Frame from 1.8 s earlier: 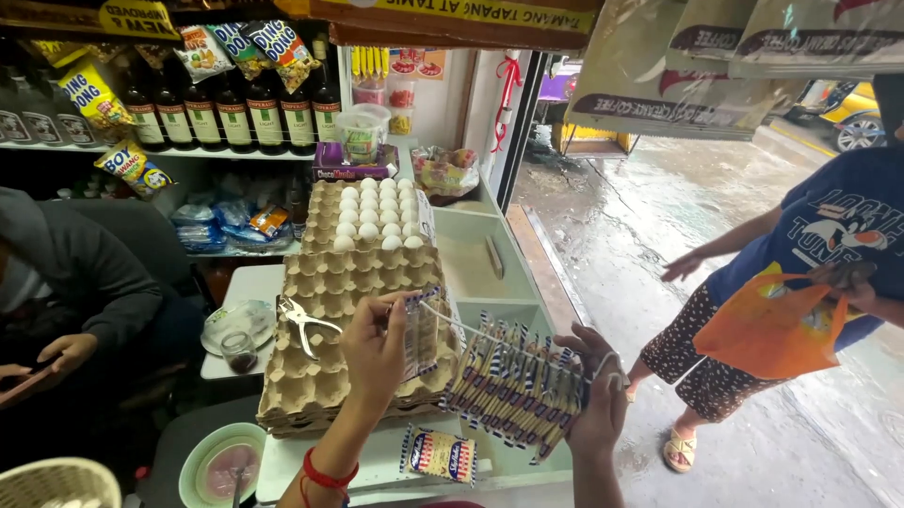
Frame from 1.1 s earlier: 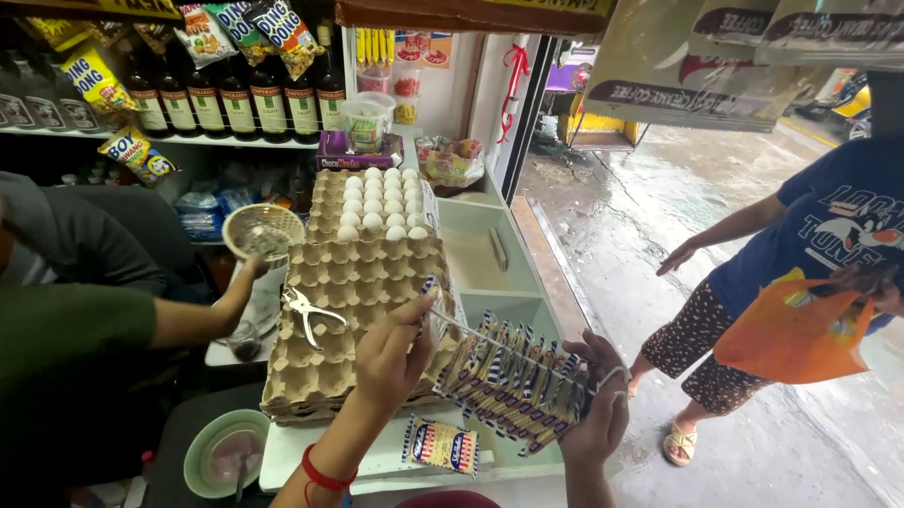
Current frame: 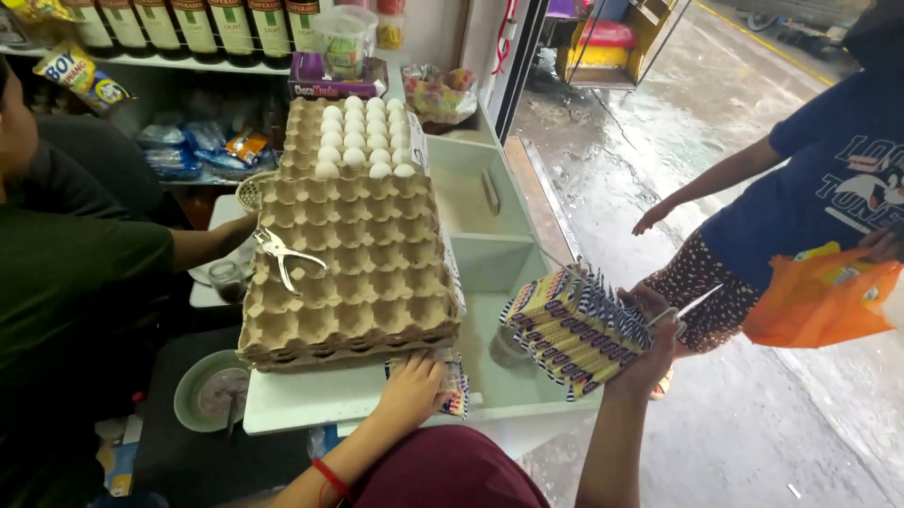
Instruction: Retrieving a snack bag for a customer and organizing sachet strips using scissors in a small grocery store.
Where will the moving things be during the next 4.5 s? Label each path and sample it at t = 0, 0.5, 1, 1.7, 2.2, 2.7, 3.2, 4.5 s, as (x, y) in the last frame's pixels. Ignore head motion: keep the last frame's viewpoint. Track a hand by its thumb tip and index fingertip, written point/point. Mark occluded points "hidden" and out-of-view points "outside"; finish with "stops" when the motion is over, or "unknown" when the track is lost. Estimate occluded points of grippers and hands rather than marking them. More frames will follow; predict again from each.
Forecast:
wire hanger with cracker packets: (576, 332) (588, 347) (583, 340) (574, 360) (539, 360) (523, 354) (483, 356) (574, 288)
SkyFlakes cracker packet: (435, 387) (428, 395) (404, 382) (427, 327) (433, 310) (419, 309) (375, 303) hidden
left hand: (449, 396)/(440, 370) (435, 406)/(437, 365) (433, 393)/(436, 347) (434, 293)/(424, 307) (423, 276)/(436, 271) (408, 274)/(421, 255) (373, 283)/(381, 260) (446, 420)/(453, 363)
right hand: (677, 319)/(644, 292) (693, 340)/(655, 309) (688, 330)/(654, 302) (687, 341)/(636, 320) (647, 338)/(604, 319) (629, 330)/(587, 309) (558, 385)/(544, 344) (697, 286)/(657, 267)

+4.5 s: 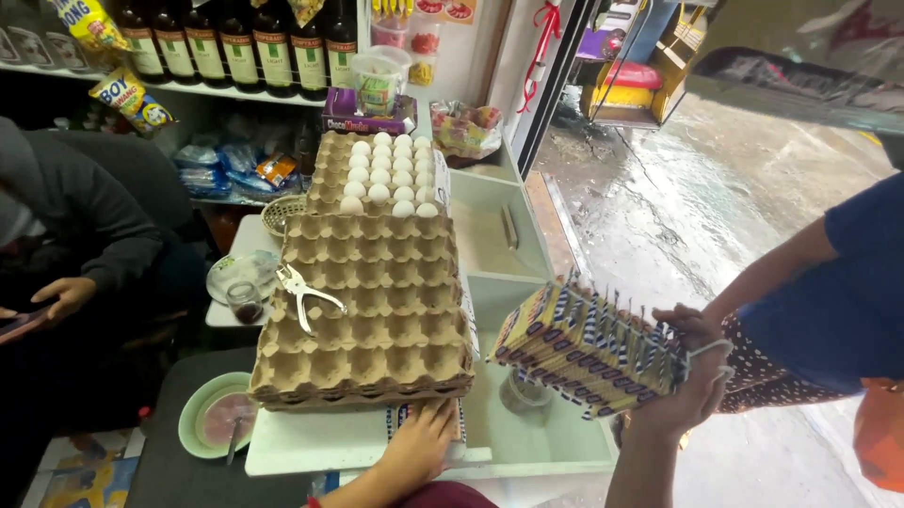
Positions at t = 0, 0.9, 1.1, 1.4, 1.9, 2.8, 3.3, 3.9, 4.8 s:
wire hanger with cracker packets: (590, 349) (583, 370) (587, 374) (594, 379) (598, 379) (572, 406) (533, 402) (553, 408) (550, 401)
SkyFlakes cracker packet: (421, 422) (421, 422) (421, 422) (425, 427) (426, 422) (451, 327) (456, 337) (493, 338) (508, 357)
left hand: (447, 467)/(459, 407) (367, 454)/(379, 441) (379, 447)/(392, 433) (373, 475)/(398, 439) (380, 463)/(399, 427) (418, 327)/(418, 313) (428, 329)/(436, 320) (463, 327)/(472, 318) (477, 378)/(458, 348)
right hand: (723, 360)/(681, 334) (702, 365)/(666, 343) (708, 377)/(672, 351) (713, 391)/(681, 358) (719, 400)/(692, 366) (684, 407)/(647, 386) (625, 414)/(603, 382) (647, 430)/(627, 394) (659, 418)/(626, 390)

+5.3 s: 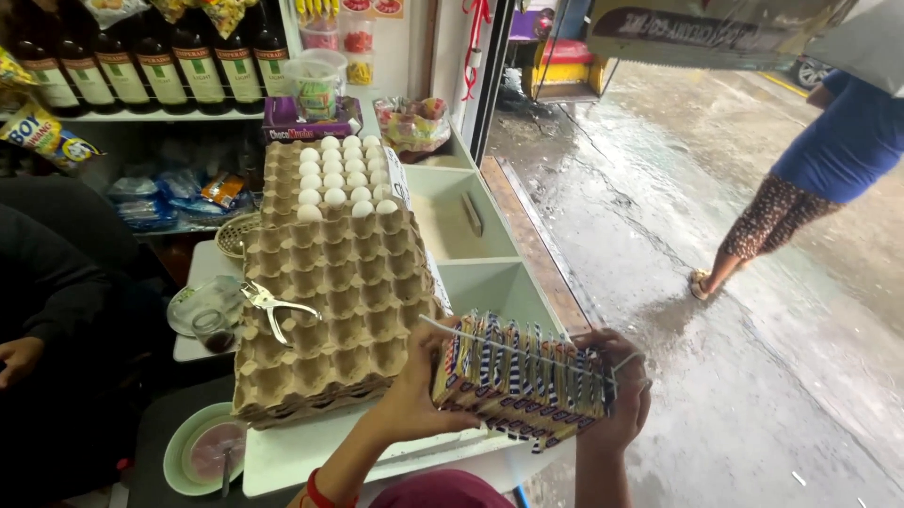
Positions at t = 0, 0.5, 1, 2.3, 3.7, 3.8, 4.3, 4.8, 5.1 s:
wire hanger with cracker packets: (525, 377) (467, 429) (424, 473) outside (295, 260) (298, 261) (291, 259) stops
SkyFlakes cracker packet: (446, 363) (401, 406) (370, 429) (277, 476) (212, 496) (217, 494) (309, 506) (320, 499) (230, 410)
metal hole punch: (274, 308) (274, 308) (274, 308) (274, 308) (274, 308) (274, 308) (274, 308) (283, 302) (353, 322)
left hand: (478, 421)/(452, 337) (439, 458)/(409, 356) (375, 438)/(385, 389) (255, 462)/(261, 420) (150, 471)/(133, 452) (157, 467)/(145, 445) (302, 452)/(308, 441) (310, 500)/(325, 450) (210, 407)/(237, 387)
right hand: (636, 373)/(601, 350) (614, 422)/(569, 386) (582, 466)/(549, 429) outside/(604, 499) (332, 324)/(320, 279) (334, 326)/(325, 280) (288, 335)/(293, 308) (281, 325)/(288, 288) (365, 348)/(341, 329)

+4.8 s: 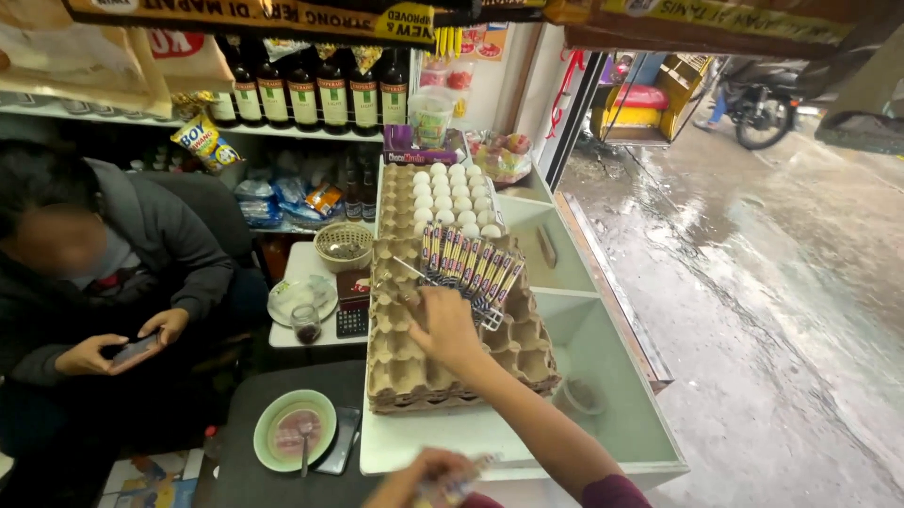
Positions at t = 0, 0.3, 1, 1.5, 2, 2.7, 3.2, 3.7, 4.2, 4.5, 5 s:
wire hanger with cracker packets: (469, 272) (469, 272) (469, 272) (469, 272) (469, 272) (469, 272) (469, 272) (454, 263) (525, 274) (568, 386) (598, 442)
SkyFlakes cracker packet: (449, 485) (420, 387) (446, 356) (449, 356) (452, 364) (365, 294) (347, 332) (382, 339) (386, 331) (422, 328) (473, 354)
metal hole punch: (418, 303) (495, 329) (517, 427) (520, 423) (520, 428) (476, 379) (437, 346) stops
left hand: (442, 484)/(453, 442) (403, 382)/(426, 368) (437, 368)/(458, 355) (450, 381)/(469, 355) (447, 382)/(473, 359) (346, 294)/(376, 280) (352, 329)/(344, 308) (381, 326)/(382, 320) (394, 316)/(397, 305) (429, 315)/(430, 287) (483, 350)/(492, 320)
right hand: (414, 323)/(421, 292) (503, 355)/(480, 334) (526, 452)/(500, 442) (527, 446)/(504, 447) (525, 451)/(509, 458) (479, 397)/(477, 388) (463, 340)/(487, 320) (471, 295)/(485, 289) (568, 269)/(570, 276) (624, 361)/(638, 383) (686, 440)/(682, 461)

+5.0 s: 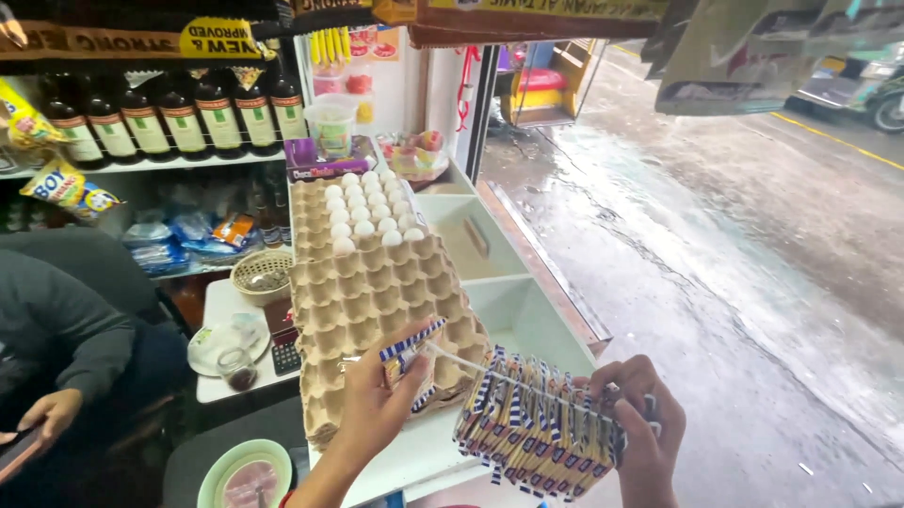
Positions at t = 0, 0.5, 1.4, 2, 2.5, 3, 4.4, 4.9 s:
wire hanger with cracker packets: (537, 423) (540, 478) (786, 382) outside outside outside hidden (714, 121)
SkyFlakes cracker packet: (414, 363) (436, 373) hidden hidden hidden hidden hidden hidden
left hand: (424, 356)/(427, 325) (446, 376)/(453, 345) (634, 372)/(650, 336) (801, 375)/(773, 321) (798, 332)/(773, 297) (778, 245)/(778, 270) unknown
right hand: (621, 396)/(622, 416) (649, 445)/(649, 468) (798, 421)/(794, 435) outside outside outside unknown

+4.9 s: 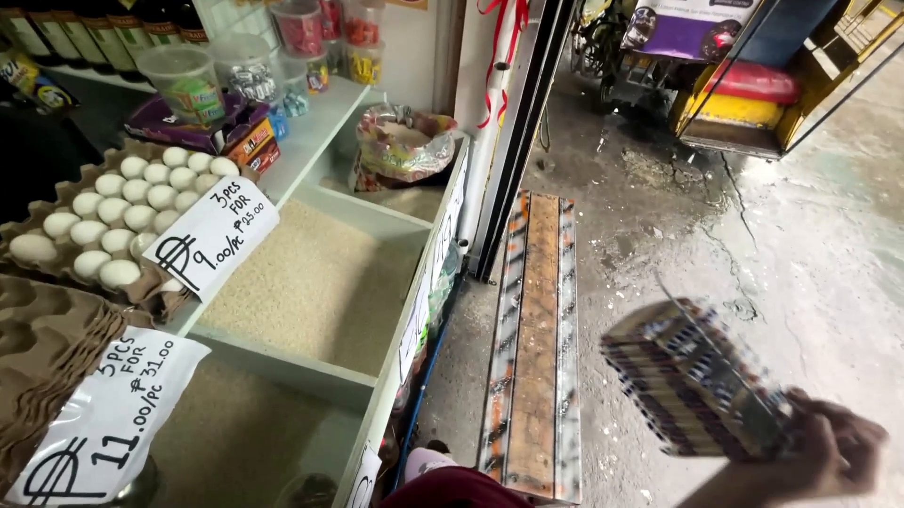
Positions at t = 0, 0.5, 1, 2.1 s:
wire hanger with cracker packets: (695, 381) (553, 302) (504, 182) (407, 78)
right hand: (806, 423)/(810, 422) (628, 263)/(625, 270) (507, 110)/(502, 116) outside

